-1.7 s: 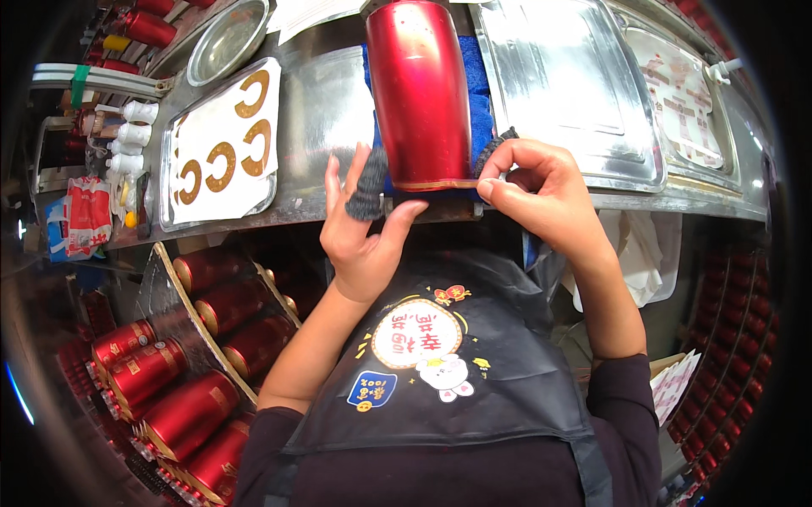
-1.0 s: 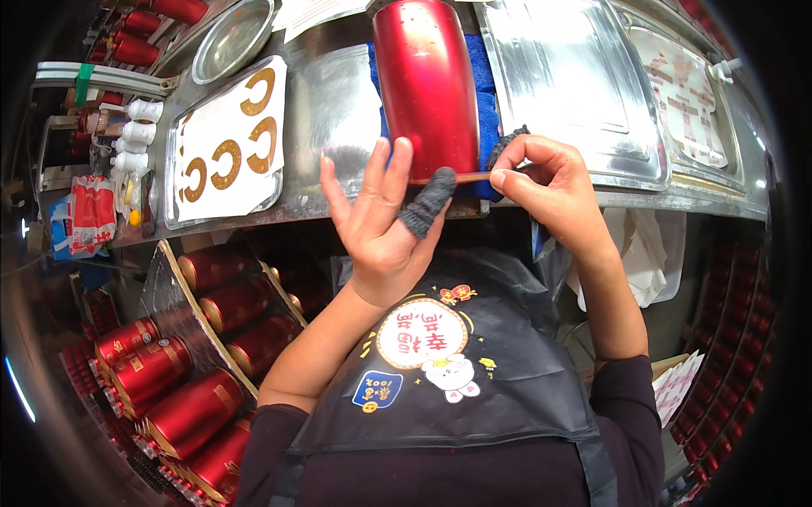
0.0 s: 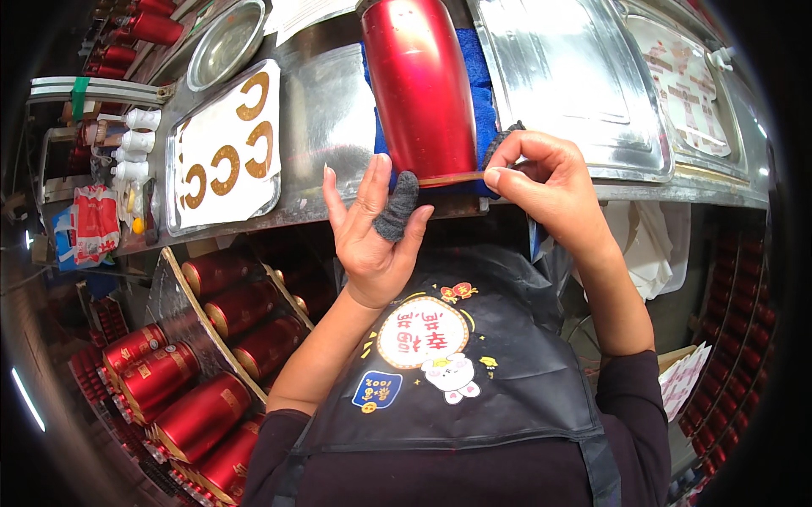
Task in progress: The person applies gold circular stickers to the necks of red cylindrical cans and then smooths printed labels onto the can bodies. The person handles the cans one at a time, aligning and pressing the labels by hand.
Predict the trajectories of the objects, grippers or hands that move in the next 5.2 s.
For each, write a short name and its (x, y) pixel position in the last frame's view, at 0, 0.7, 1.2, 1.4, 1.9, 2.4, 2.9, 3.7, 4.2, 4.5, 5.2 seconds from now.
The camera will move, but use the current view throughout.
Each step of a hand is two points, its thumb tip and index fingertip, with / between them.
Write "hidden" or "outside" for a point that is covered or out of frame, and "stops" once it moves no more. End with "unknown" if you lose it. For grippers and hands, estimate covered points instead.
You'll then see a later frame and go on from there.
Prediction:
thin gold decal strip: (449, 179) (439, 179) (434, 185) (443, 183) (428, 183) (415, 187) (425, 183) (443, 178) (429, 175) (448, 169) (423, 183)
blue plastic scraper: (533, 238) (521, 235) (480, 255) (496, 249) (470, 261) hidden hidden (475, 246) (481, 240) (499, 239) hidden
left hand: (423, 210)/(409, 186) (440, 184)/(407, 131) (425, 183)/(406, 145) (417, 181)/(401, 146) (418, 186)/(404, 154) (404, 220)/(386, 178) (417, 222)/(406, 181) (423, 219)/(413, 184) (446, 211)/(435, 190) (456, 203)/(462, 181) (418, 180)/(370, 120)
right hand: (489, 179)/(495, 183) (480, 172)/(482, 174) (447, 178)/(480, 156) (467, 178)/(478, 159) (442, 185)/(474, 155) (438, 186)/(478, 155) (436, 174)/(477, 151) (464, 160)/(476, 153) (473, 159)/(477, 151) (500, 173)/(488, 155) (473, 218)/(467, 192)

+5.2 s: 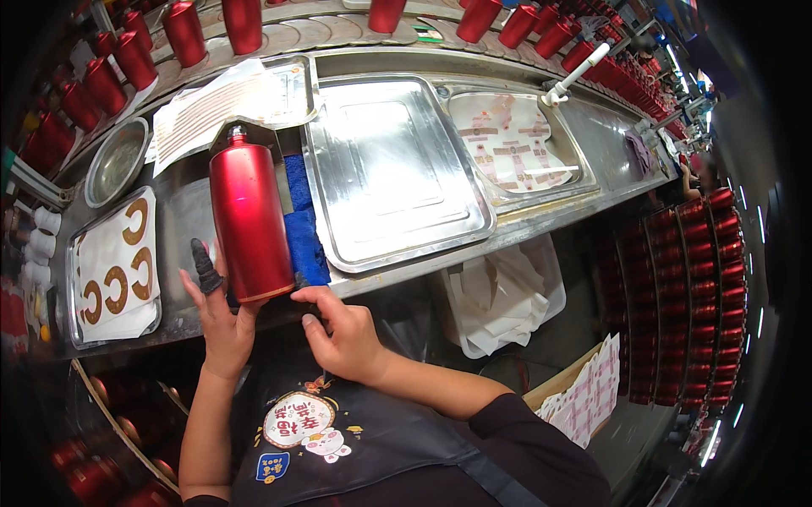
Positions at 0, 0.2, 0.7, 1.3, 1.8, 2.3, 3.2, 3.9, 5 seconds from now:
red bottle: (250, 215) (255, 219) (259, 217) (245, 154) stops
thin gold decal strip: (266, 295) (269, 294) (267, 300) (292, 292) hidden hidden hidden hidden hidden
white sheets of pink and gold decals: (507, 142) (507, 142) (507, 142) (507, 142) (507, 142) (505, 159) (497, 159) (496, 165) (499, 169)
blue plastic scraper: hidden hidden hidden (508, 238) (567, 198) (569, 194) (551, 197) stops
left hand: (263, 293)/(222, 247) (275, 293)/(224, 241) (285, 293)/(225, 229) (205, 219)/(179, 153) (451, 92)/(447, 83) (454, 107)/(460, 99) (461, 113)/(455, 107) (455, 121)/(455, 115) (469, 129)/(460, 114)
right hand: (310, 317)/(300, 297) (315, 316)/(303, 295) (311, 336)/(288, 315) (511, 190)/(511, 178) (574, 174)/(576, 168) (569, 174)/(567, 171) (551, 180)/(552, 177) (547, 185)/(550, 178) (548, 180)/(550, 183)

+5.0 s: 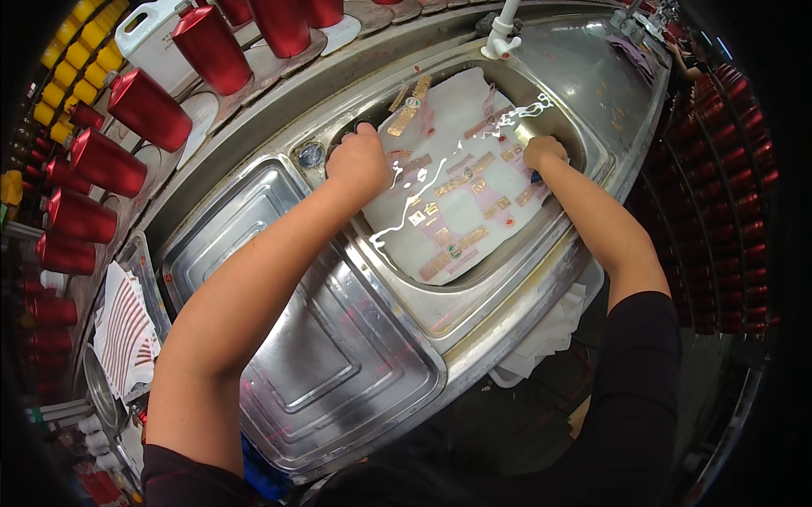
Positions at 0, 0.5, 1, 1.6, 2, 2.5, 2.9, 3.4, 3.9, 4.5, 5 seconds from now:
white sheets of pink and gold decals: (454, 177) (452, 179) (456, 174) (454, 176) (452, 175) (447, 169) (452, 172) (454, 171) (464, 169) (469, 166) (473, 164)
blue plastic scraper: (535, 176) (544, 168) (552, 160) (555, 171) (547, 172) (552, 162) (554, 154) (562, 145) (569, 137) (575, 120) (582, 111)
left hand: (382, 161)/(363, 143) (384, 158)/(363, 139) (385, 155)/(369, 140) (385, 152)/(371, 137) (377, 154)/(371, 130) (374, 144)/(374, 126) (367, 141)/(374, 125) (369, 138)/(374, 119) (371, 129)/(377, 125) (370, 112)/(380, 102) (372, 97)/(373, 83)
right hand: (530, 153)/(534, 153) (533, 151)/(538, 148) (534, 145)/(538, 148) (542, 159)/(541, 165) (538, 152)/(539, 153) (541, 141)/(541, 142) (541, 133)/(541, 138) (547, 126)/(547, 129) (553, 116)/(552, 119) (553, 94)/(553, 102) (557, 85)/(567, 96)

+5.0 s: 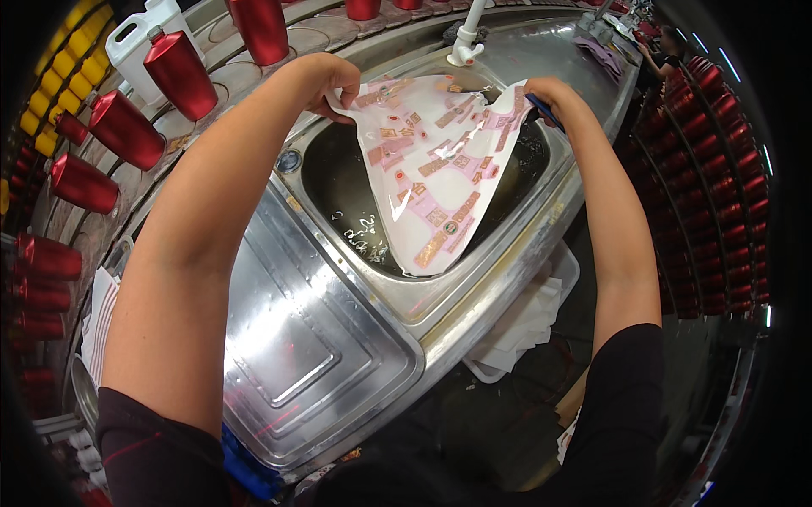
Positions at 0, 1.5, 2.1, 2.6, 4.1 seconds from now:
white sheets of pink and gold decals: (438, 162) (407, 209) (330, 267) (302, 269) (278, 281)
single pink and gold label decal: hidden (374, 119) (364, 165) (363, 188) (345, 224)
blue plastic scraper: (543, 109) (575, 237) (450, 431) (367, 458) (309, 481)
left hand: (342, 105)/(344, 92) (298, 102)/(312, 92) (265, 102)/(299, 83) (280, 104)/(314, 86) (196, 175)/(220, 143)
right hand: (519, 86)/(529, 95) (559, 203)/(560, 200) (450, 388)/(462, 370) (350, 412)/(365, 387) (298, 437)/(308, 452)

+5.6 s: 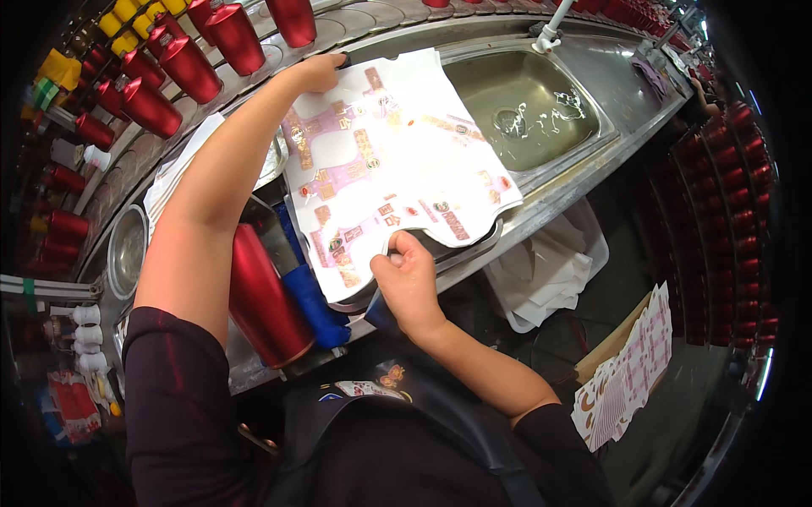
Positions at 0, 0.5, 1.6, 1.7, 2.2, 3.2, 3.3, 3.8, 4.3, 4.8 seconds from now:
white sheets of pink and gold decals: (384, 167) (387, 172) (393, 168) (391, 167) (395, 163) (395, 169) (397, 170) (425, 161) (419, 157) (412, 156)
single pink and gold label decal: (454, 131) (451, 133) (452, 124) (453, 124) (460, 123) (463, 125) (463, 125) (488, 121) (482, 103) (480, 101)
blue plastic scraper: (381, 313) (403, 327) (548, 218) (554, 194) (544, 176) (545, 193) (546, 193) (565, 187) (565, 160) (572, 154)
left hand: (325, 76)/(342, 62) (326, 89)/(339, 72) (311, 95)/(313, 92) (304, 100)/(301, 97) (299, 118)/(300, 111) (304, 110)/(317, 95) (305, 110)/(318, 93) (341, 93)/(342, 85) (335, 84)/(342, 69) (314, 81)/(318, 73)
right hand: (376, 259)/(372, 251) (382, 273)/(388, 268) (533, 172)/(531, 169) (520, 151)/(517, 154) (511, 162)/(502, 159) (514, 174)/(498, 161) (516, 173)/(499, 161) (533, 157)/(522, 154) (535, 133)/(535, 129) (536, 126)/(538, 122)

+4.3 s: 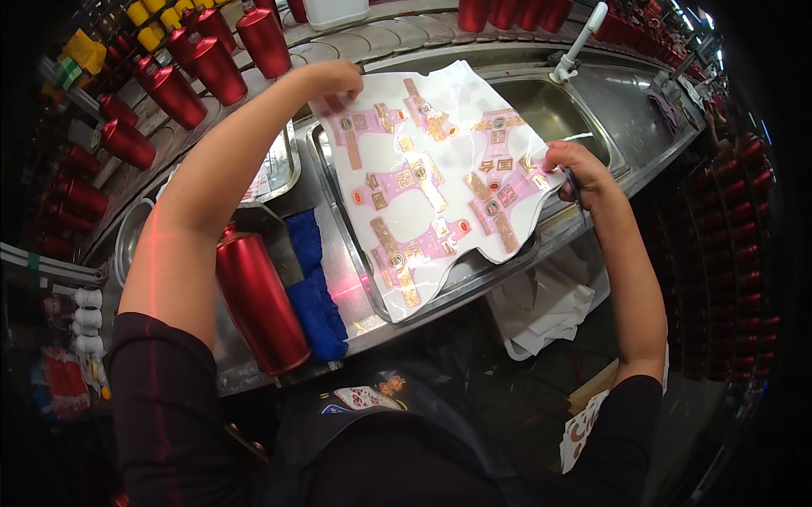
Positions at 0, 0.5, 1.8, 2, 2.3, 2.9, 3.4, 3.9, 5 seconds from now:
white sheets of pink and gold decals: (431, 180) (424, 178) (414, 194) stops
single pink and gold label decal: (497, 131) (495, 128) (480, 142) (484, 134) (514, 121) (504, 118) (538, 119) (431, 144) (266, 285)
blue plastic scraper: (575, 193) (582, 187) (531, 177) (528, 170) (542, 149) (533, 175) (571, 143) (531, 141) (300, 236)
left hand: (354, 100)/(363, 85) (334, 95)/(338, 87) (245, 168)/(244, 112) (216, 200)/(210, 142) (182, 251)/(167, 207) (179, 284)/(171, 258) (242, 329)/(207, 280) (304, 354)/(234, 291) (261, 328)/(248, 321)
right hand: (547, 163)/(548, 160) (549, 157)/(551, 153) (499, 149)/(503, 150) (507, 134)/(510, 128) (523, 120)/(531, 105) (517, 146)/(515, 155) (558, 106)/(564, 106) (462, 101)/(457, 103) (245, 211)/(231, 194)

